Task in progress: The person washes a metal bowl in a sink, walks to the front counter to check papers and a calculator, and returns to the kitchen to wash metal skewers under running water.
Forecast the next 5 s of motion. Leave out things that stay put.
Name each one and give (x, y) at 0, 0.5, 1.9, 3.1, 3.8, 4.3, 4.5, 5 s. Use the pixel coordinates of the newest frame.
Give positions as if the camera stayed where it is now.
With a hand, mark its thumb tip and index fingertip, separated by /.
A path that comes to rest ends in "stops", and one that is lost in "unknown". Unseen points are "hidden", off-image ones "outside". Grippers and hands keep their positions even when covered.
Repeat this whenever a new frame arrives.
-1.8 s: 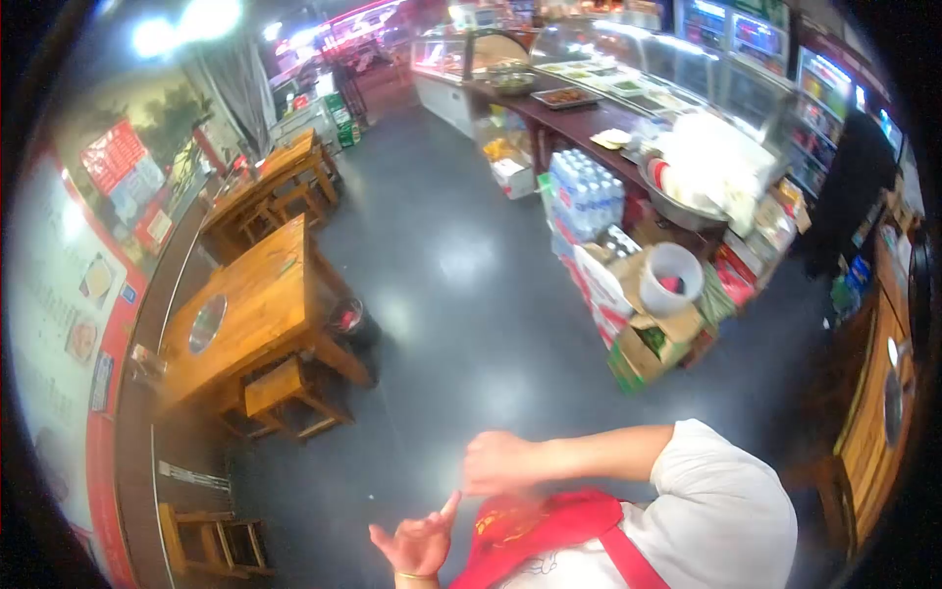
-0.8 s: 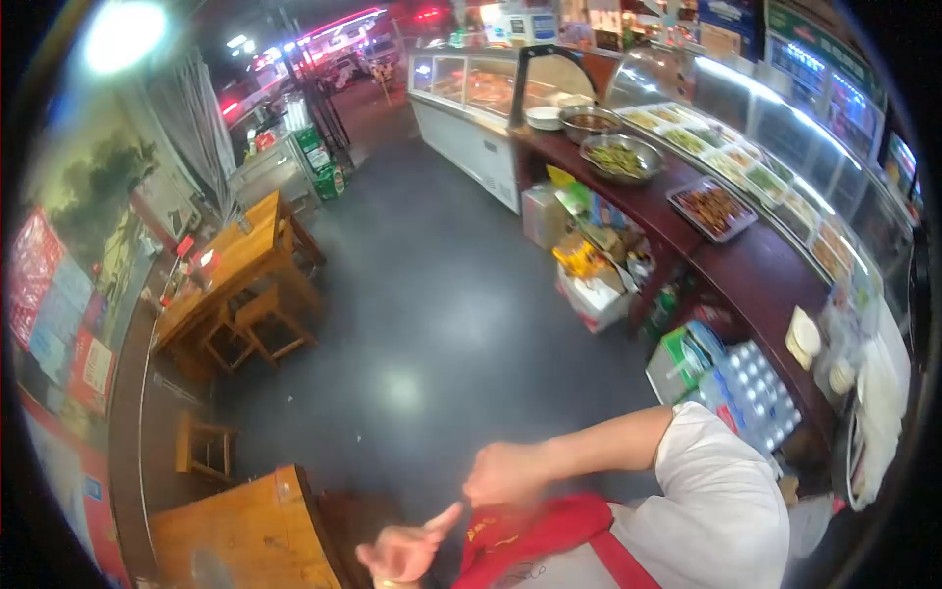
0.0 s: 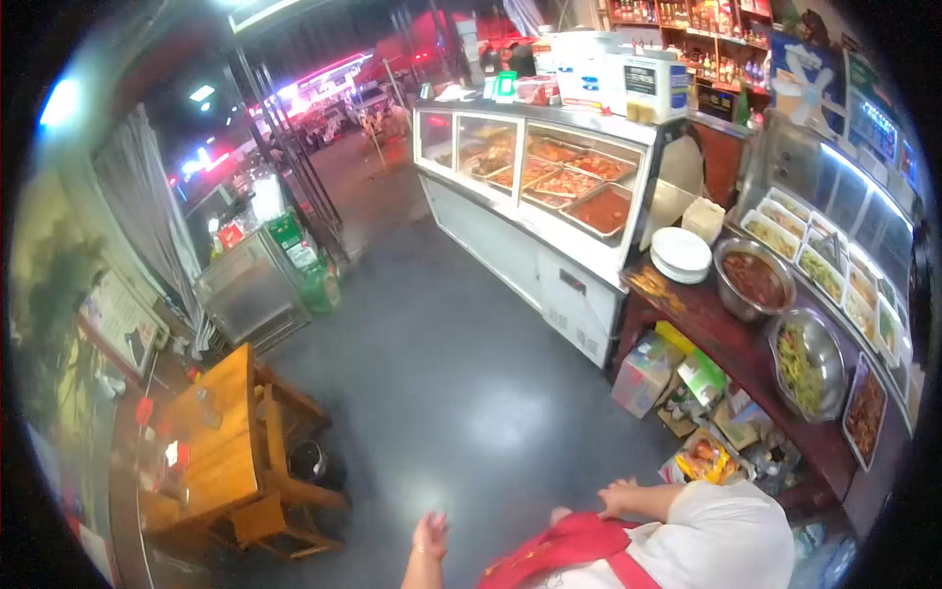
left hand: (427, 515)/(434, 513) (390, 407)/(392, 412) (436, 73)/(438, 70) (462, 83)/(466, 79) stops
right hand: (597, 520)/(601, 497) (479, 320)/(479, 316) (433, 76)/(437, 75) (466, 84)/(467, 83) (464, 83)/(465, 82) (464, 84)/(466, 83) (464, 84)/(465, 83) (441, 82)/(443, 82)

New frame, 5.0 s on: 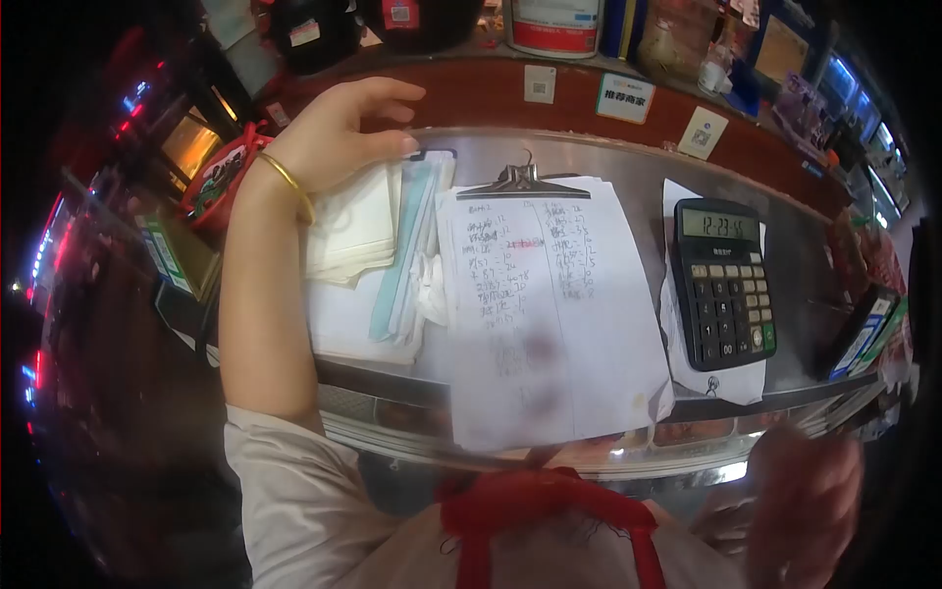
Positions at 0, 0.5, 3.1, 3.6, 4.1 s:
right hand: (807, 544)/(804, 519) outside unknown

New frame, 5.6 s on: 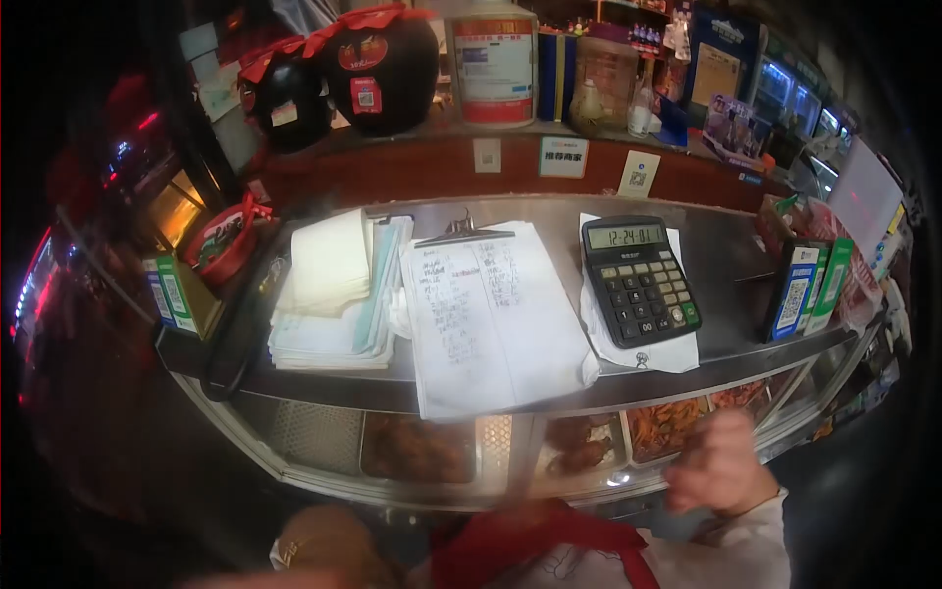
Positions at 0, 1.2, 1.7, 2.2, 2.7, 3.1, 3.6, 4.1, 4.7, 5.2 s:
black desktop calculator: (639, 280) (639, 284) (640, 285) (708, 202) (641, 290) (633, 297) stops

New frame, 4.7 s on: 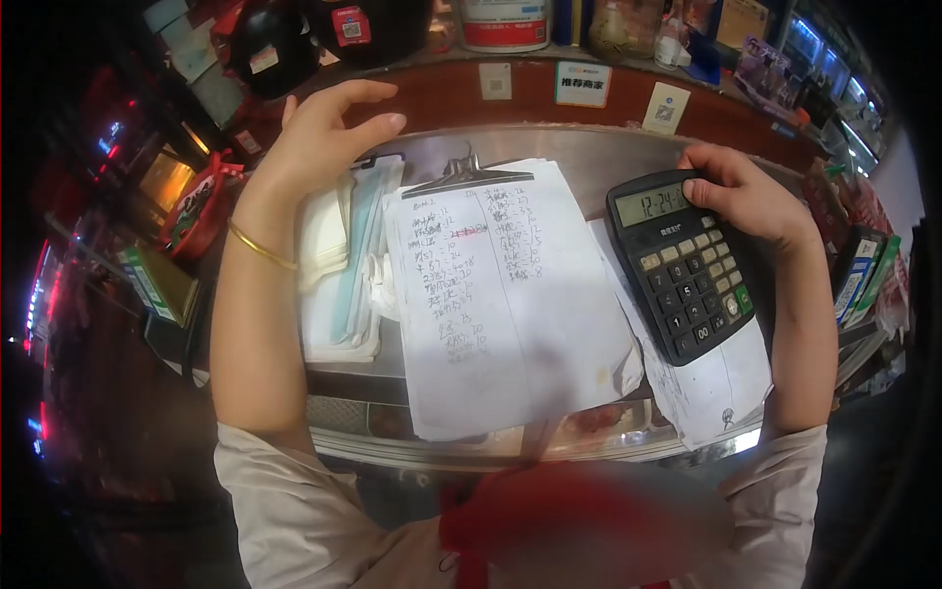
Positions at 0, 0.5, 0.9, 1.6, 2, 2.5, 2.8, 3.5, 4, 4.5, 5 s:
black desktop calculator: (679, 265) (677, 257) (682, 230) (684, 222) stops
left hand: (394, 124)/(386, 94) (395, 122)/(389, 94) (393, 124)/(389, 97) (392, 125)/(387, 96) (399, 129)/(392, 101) (407, 135)/(396, 105) (405, 136)/(398, 106) (403, 130)/(395, 100) (371, 99)/(382, 77) (364, 93)/(382, 66) (357, 88)/(368, 55)
right hand: (687, 189)/(682, 182) (690, 181)/(684, 176) (698, 166)/(697, 156) (701, 162)/(700, 154) (702, 161)/(701, 154) (702, 162)/(700, 154) (702, 163)/(700, 155) (704, 150)/(700, 146) (726, 121)/(715, 107) (732, 115)/(723, 97) (730, 113)/(721, 98)

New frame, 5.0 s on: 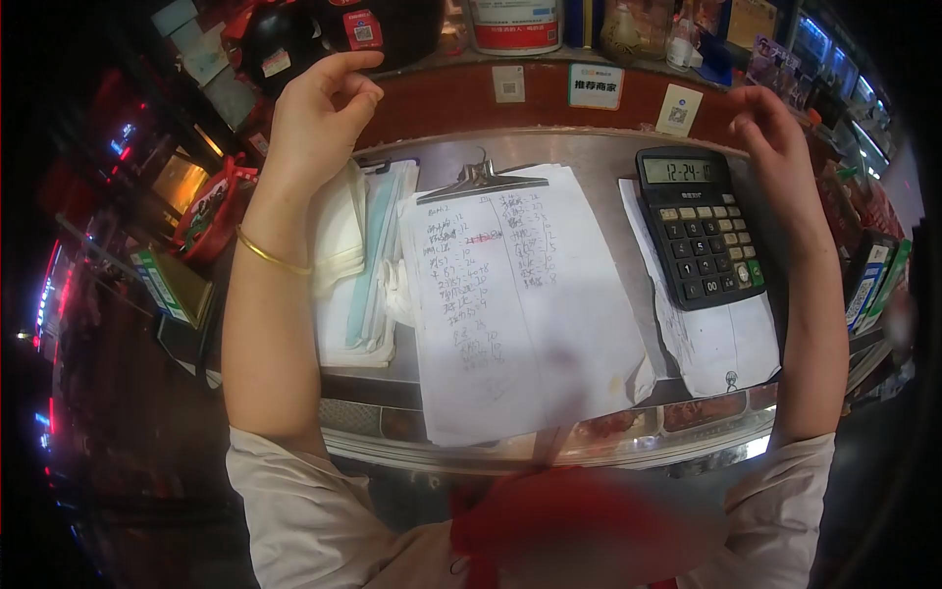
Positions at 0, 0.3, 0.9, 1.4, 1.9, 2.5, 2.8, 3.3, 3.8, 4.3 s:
cream paper receipt pad: (339, 230) (339, 230) (339, 230) (339, 230) (304, 239) (310, 251) (308, 248) (284, 254) (310, 253) (317, 244)
left hand: (370, 94)/(380, 61) (369, 93)/(376, 62) (375, 100)/(384, 60) (363, 93)/(366, 57) (288, 188)/(305, 176) (364, 238)/(327, 201) (341, 238)/(321, 199) (266, 227)/(281, 219) (320, 248)/(301, 206) (334, 233)/(311, 195)
right hand: (743, 117)/(734, 102) (743, 116)/(734, 101) (740, 121)/(729, 105) (736, 121)/(726, 107) (732, 124)/(724, 112) (733, 127)/(724, 115) (738, 125)/(731, 115) (731, 129)/(725, 116) stops

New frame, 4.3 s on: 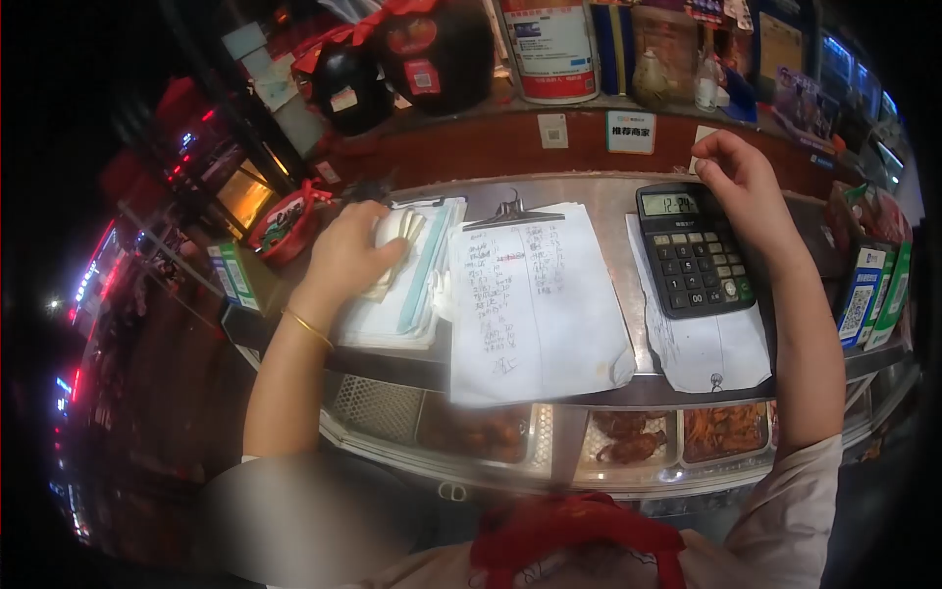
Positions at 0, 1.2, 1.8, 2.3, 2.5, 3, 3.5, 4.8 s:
cream paper receipt pad: (386, 250) (384, 253) (385, 251) (393, 250) (393, 250) (385, 254) (342, 276) hidden
left hand: (398, 246)/(382, 216) (391, 239)/(385, 232) (394, 240)/(390, 228) (400, 239)/(390, 230) (406, 240)/(390, 230) (403, 237)/(381, 234) (360, 326)/(367, 298) (589, 579)/(581, 575)
right hand: (705, 165)/(703, 155) (699, 168)/(698, 162) (699, 169)/(697, 162) (701, 169)/(699, 161) (703, 165)/(701, 156) (843, 135)/(839, 88) (703, 514)/(727, 493) outside

